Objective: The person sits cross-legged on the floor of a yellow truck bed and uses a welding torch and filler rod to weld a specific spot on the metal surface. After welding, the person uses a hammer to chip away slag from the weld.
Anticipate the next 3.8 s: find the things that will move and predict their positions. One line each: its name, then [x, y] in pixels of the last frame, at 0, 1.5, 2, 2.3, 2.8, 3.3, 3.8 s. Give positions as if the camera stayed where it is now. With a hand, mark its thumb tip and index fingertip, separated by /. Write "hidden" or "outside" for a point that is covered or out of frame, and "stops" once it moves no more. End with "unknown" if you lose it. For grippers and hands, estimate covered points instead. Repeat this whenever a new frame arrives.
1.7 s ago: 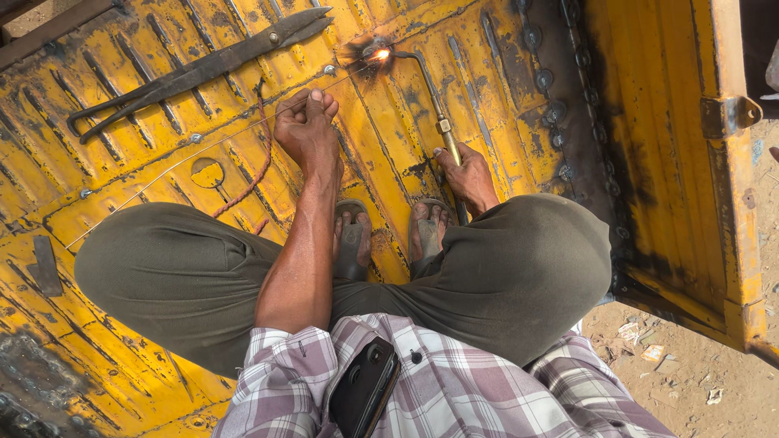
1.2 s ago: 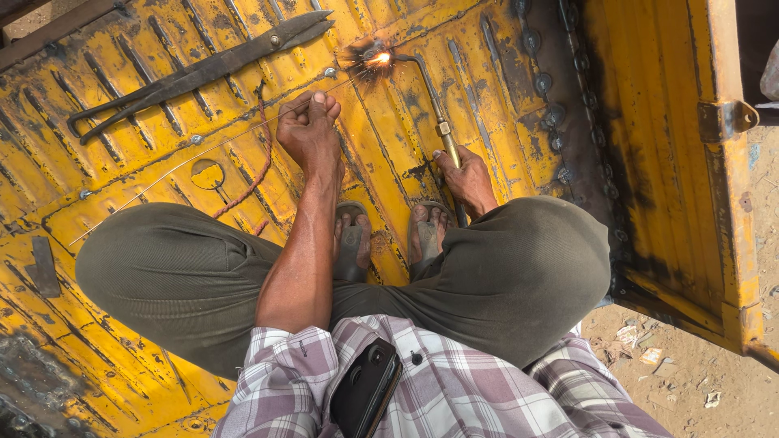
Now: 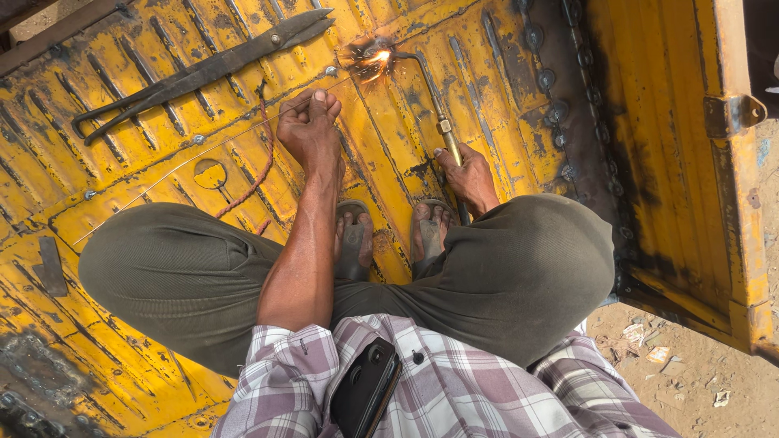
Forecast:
brass gas welding torch: [444, 124] [438, 145] [431, 146] [428, 149] [471, 134] [528, 87] [506, 82]
thin metal filler rod: [219, 145] [289, 204] [286, 173] [292, 188] [262, 168] [167, 117] [236, 111]
left hand: [317, 94]/[314, 94] [422, 135]/[426, 132] [425, 131]/[430, 143] [423, 132]/[425, 148] [390, 118]/[390, 104] [335, 90]/[328, 84] [349, 56]/[342, 56]
right hand: [438, 153]/[440, 163] [441, 187]/[436, 162] [431, 190]/[430, 163] [429, 192]/[424, 167] [461, 157]/[463, 162] [515, 114]/[524, 125] [496, 108]/[500, 121]

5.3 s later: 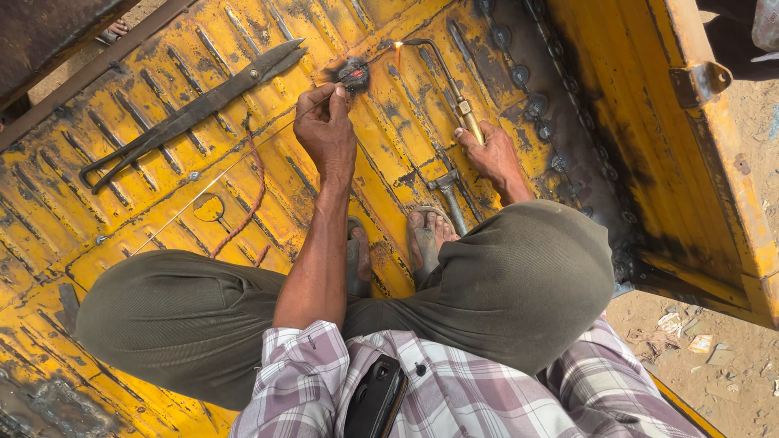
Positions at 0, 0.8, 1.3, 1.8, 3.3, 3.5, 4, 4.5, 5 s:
thin metal filler rod: [256, 147] [271, 146] [280, 143] [279, 145] [281, 144] [280, 144] [277, 146] [273, 144] [271, 142]

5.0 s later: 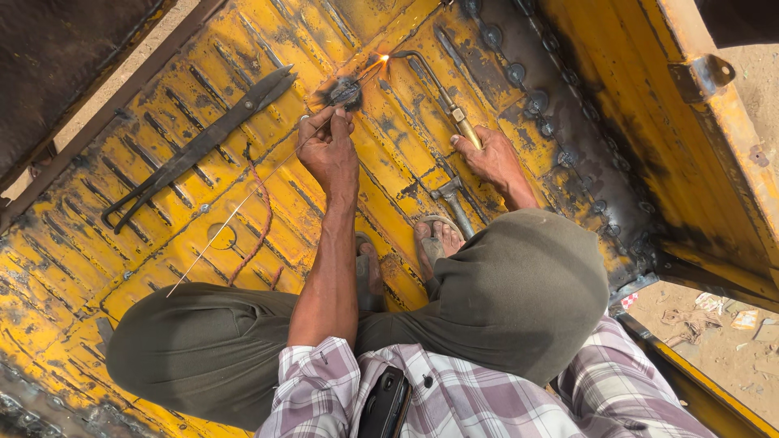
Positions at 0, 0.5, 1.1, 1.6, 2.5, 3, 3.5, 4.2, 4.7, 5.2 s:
thin metal filler rod: [269, 173] [269, 170] [271, 176] [266, 171] [273, 166] [273, 171] [276, 168] [286, 171] stops

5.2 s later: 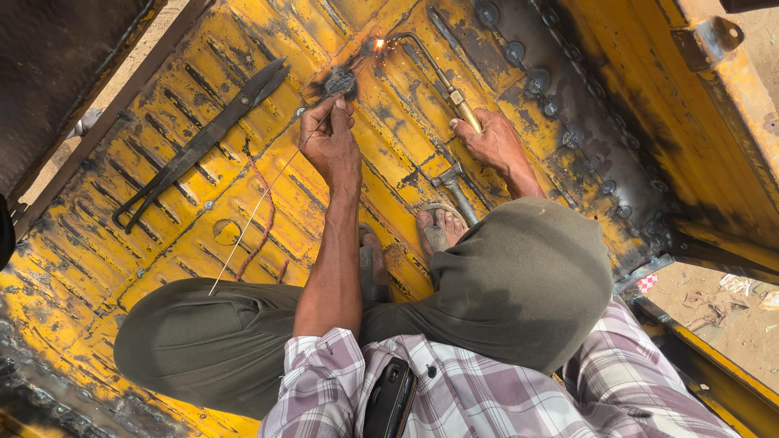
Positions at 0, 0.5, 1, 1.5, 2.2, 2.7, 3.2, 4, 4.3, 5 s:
left hand: [336, 103]/[337, 100] [339, 104]/[340, 102] [338, 104]/[339, 102] [338, 108]/[338, 106] [334, 106]/[335, 103] [335, 108]/[336, 105] [335, 107]/[336, 104] [336, 107]/[337, 104] [326, 107]/[321, 105] [320, 114]/[315, 112]

